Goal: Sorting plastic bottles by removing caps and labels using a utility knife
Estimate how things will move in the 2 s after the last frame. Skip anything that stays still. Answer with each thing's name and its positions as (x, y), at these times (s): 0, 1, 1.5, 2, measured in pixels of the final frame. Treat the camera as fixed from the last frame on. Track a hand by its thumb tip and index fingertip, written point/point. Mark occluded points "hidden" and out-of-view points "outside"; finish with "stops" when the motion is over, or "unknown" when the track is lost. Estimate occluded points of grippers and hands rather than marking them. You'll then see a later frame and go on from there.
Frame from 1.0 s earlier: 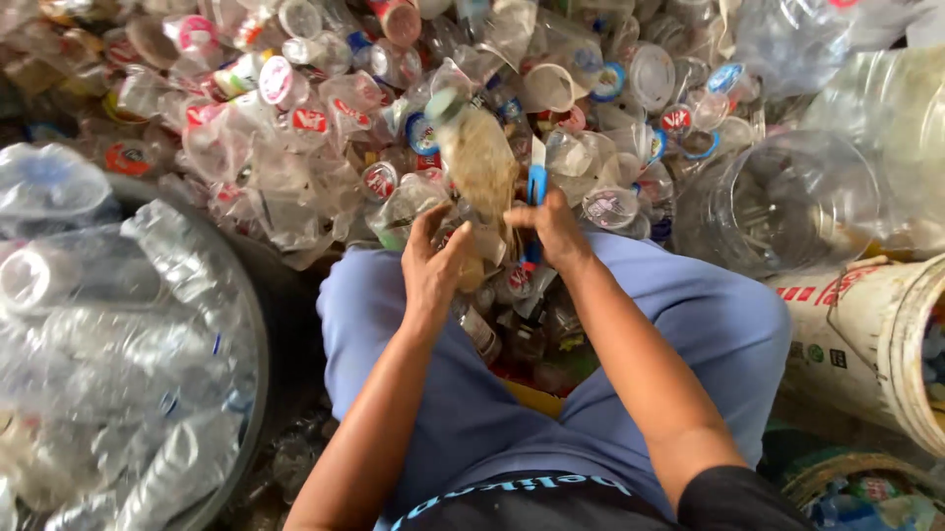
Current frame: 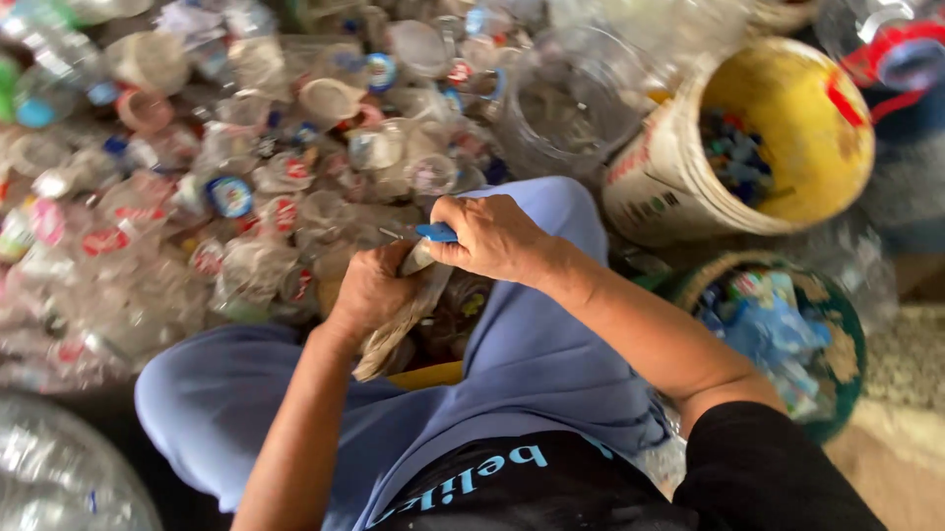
blue utility knife: (431, 233) (594, 207) outside outside
dirty crumpled plastic bottle: (402, 313) (513, 147) outside hidden
left hand: (427, 278)/(420, 260) (477, 134)/(481, 135) outside unknown
right hand: (430, 243)/(447, 224) (567, 224)/(563, 207) outside outside

